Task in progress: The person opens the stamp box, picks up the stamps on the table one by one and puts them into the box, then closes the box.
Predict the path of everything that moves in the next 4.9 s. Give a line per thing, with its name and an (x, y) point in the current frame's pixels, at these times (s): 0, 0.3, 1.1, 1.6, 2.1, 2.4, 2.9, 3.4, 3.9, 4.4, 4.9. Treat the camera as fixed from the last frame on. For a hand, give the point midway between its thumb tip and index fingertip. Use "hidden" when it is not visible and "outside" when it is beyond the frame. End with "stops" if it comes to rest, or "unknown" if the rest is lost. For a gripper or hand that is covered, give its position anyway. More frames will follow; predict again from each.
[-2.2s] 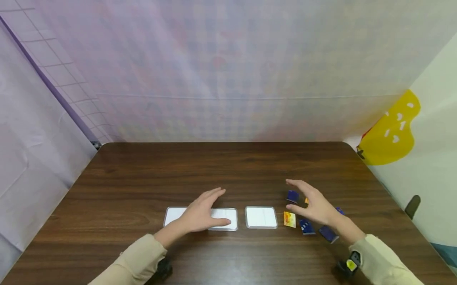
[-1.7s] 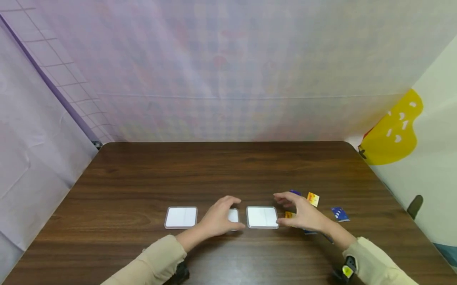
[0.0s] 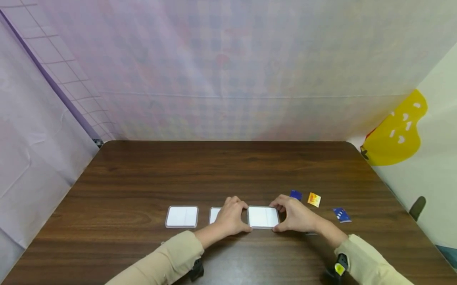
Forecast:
clear plastic box lid: (264, 217) (263, 216) (264, 200) (263, 192) stops
clear plastic box lid: (214, 215) (214, 215) (214, 215) (214, 215) (214, 215) (214, 215) (214, 215) (214, 215) (214, 215) (214, 215) (223, 218)
left hand: (256, 216) (256, 217) (256, 217) (256, 217) (256, 216) (257, 217) (257, 217) (254, 215) (240, 207) (223, 211) (220, 217)
right hand: (276, 216) (276, 216) (279, 201) (276, 192) (273, 189) (273, 189) (273, 189) (272, 187) (260, 192) (247, 206) (241, 214)

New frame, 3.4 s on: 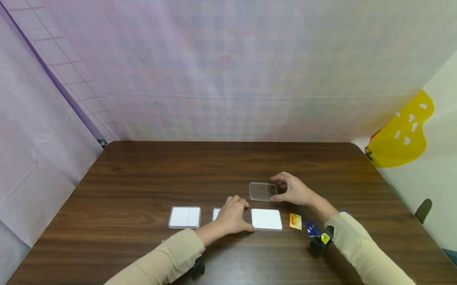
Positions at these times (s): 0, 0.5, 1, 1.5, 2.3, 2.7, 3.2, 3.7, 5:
clear plastic box lid: (216, 214) (216, 214) (216, 214) (226, 220) (227, 218) (228, 216) (231, 201) (227, 191) (228, 191)
left hand: (257, 216) (242, 208) (226, 212) (223, 217) stops
right hand: (275, 188) (263, 193) (250, 207) (243, 215) (243, 218) (244, 216) (246, 202) (242, 191) (242, 188)

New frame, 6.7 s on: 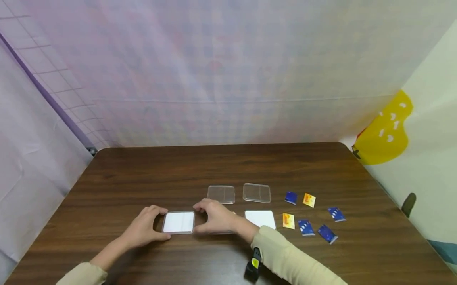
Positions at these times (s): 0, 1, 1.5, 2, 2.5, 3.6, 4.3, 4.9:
clear plastic box lid: (179, 222) (181, 222) (181, 221) (181, 221) (182, 221) (183, 219) (182, 201) (182, 195)
right hand: (201, 217) (198, 221) (199, 221) (199, 222) (199, 221) (199, 220) (202, 200) (201, 193)

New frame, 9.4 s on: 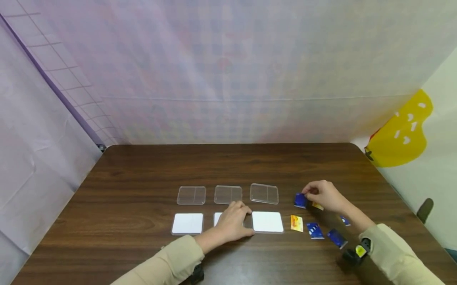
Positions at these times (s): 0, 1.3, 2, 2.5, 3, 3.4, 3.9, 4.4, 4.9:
dark blue stamp: (301, 200) (263, 219) stops
right hand: (308, 193) (271, 212) (268, 212) (267, 212) (267, 211) (281, 204) (319, 216) (338, 234) (336, 234)

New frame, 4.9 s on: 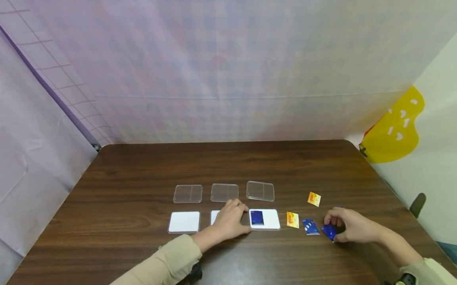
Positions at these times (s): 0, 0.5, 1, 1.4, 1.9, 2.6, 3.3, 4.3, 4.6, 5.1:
dark blue stamp: (329, 232) (329, 231) (329, 231) (331, 231) (328, 221) (284, 210) (270, 216) stops
right hand: (332, 230) (331, 228) (331, 226) (334, 223) (334, 213) (292, 203) (278, 209) stops

